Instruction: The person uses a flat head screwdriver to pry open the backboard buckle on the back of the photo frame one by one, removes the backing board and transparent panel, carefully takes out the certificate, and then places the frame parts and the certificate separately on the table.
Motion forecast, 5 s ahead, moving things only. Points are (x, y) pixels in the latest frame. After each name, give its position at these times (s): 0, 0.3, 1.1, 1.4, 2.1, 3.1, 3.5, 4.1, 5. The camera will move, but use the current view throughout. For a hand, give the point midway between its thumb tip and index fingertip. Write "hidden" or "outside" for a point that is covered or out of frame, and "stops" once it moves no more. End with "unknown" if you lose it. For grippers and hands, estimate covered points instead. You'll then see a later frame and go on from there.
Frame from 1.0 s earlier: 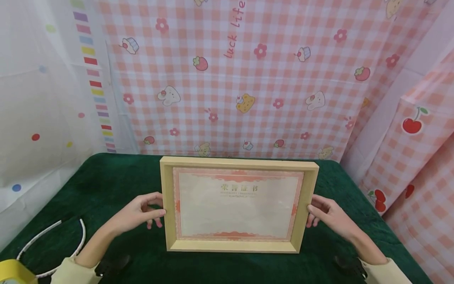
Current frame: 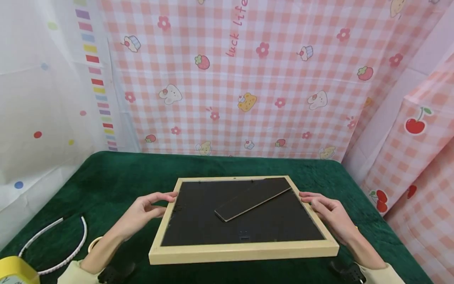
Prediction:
left hand: (173, 200) (177, 196) (187, 194) (187, 195) (186, 233) (182, 196) (195, 192) (203, 184) (202, 191)
right hand: (302, 196) (298, 196) (288, 204) (288, 204) (279, 183) (294, 210) (283, 216) (280, 224) (313, 211)

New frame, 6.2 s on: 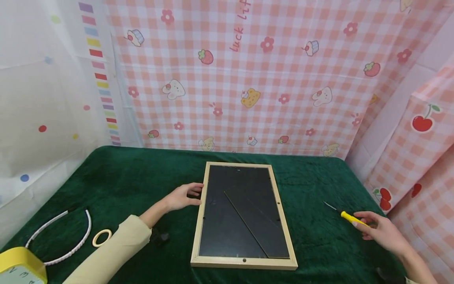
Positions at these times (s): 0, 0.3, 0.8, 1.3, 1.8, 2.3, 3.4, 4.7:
yellow-handled screwdriver: (348, 216) (340, 211) (310, 196) (274, 189) (241, 200) (231, 208) stops
right hand: (346, 215) (344, 201) (315, 186) (274, 178) (243, 190) (235, 201) (235, 205) (232, 204)

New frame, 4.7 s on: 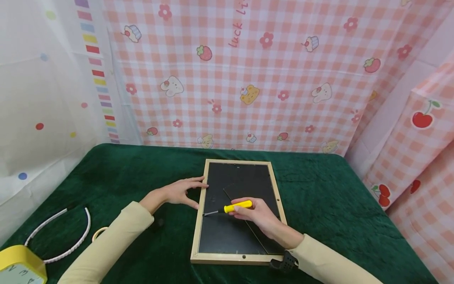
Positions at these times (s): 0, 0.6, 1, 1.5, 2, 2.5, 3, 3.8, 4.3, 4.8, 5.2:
yellow-handled screwdriver: (228, 208) (223, 204) (216, 201) (213, 200) (215, 200) (209, 200) (204, 198) (244, 187) (290, 208) (290, 204) (306, 214)
left hand: (205, 194) (205, 194) (204, 194) (205, 193) (204, 193) (205, 194) (204, 193) (204, 194) (204, 197) (204, 204) (205, 206)
right hand: (231, 202) (222, 199) (213, 197) (210, 195) (213, 196) (205, 196) (199, 196) (242, 177) (283, 193) (284, 191) (298, 199)

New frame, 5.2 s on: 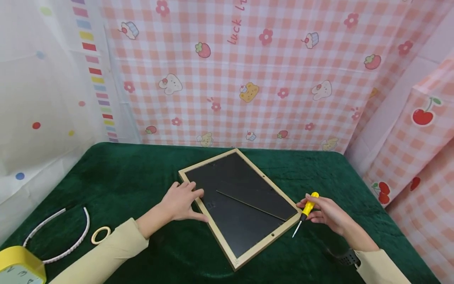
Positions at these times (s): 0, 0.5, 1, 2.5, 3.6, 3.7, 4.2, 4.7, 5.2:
wooden photo frame: (239, 204) (240, 204) (240, 208) (244, 214) stops
yellow-handled screwdriver: (306, 212) (305, 222) (309, 212) (301, 182) (235, 191) (229, 193) (217, 200) stops
left hand: (205, 205) (192, 173) (186, 187) (182, 213) (199, 174) stops
right hand: (298, 197) (300, 203) (304, 194) (292, 169) (240, 182) (235, 185) (223, 191) stops

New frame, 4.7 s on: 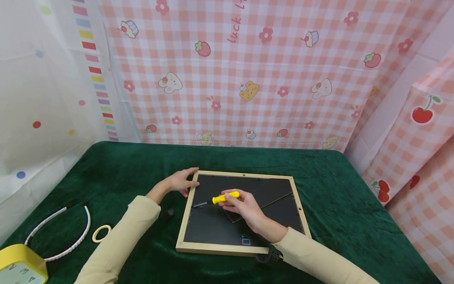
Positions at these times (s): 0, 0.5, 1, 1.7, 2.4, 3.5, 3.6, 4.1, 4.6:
yellow-handled screwdriver: (217, 200) (216, 201) (213, 198) (206, 196) (194, 189) (205, 189) (208, 190) (241, 182) (302, 198)
right hand: (222, 192) (221, 193) (215, 191) (205, 190) (192, 185) (203, 183) (207, 185) (243, 173) (302, 187)

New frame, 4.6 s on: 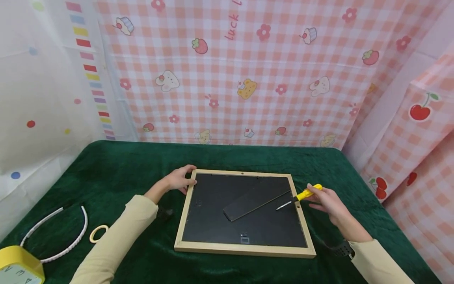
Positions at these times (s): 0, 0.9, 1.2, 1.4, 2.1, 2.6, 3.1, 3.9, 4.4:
wooden photo frame: (243, 211) (233, 213) (233, 212) (233, 213) (235, 211) (237, 214) (252, 217) (258, 219) (258, 219)
yellow-handled screwdriver: (301, 196) (291, 190) (316, 219) (319, 236) (309, 221) (305, 199) (296, 182) (295, 166) (262, 172)
left hand: (197, 172) (183, 182) (183, 180) (185, 178) (182, 187) (184, 205) (196, 242) (206, 192) (212, 171)
right hand: (301, 185) (293, 180) (310, 203) (310, 216) (305, 203) (303, 184) (287, 168) (287, 155) (266, 163)

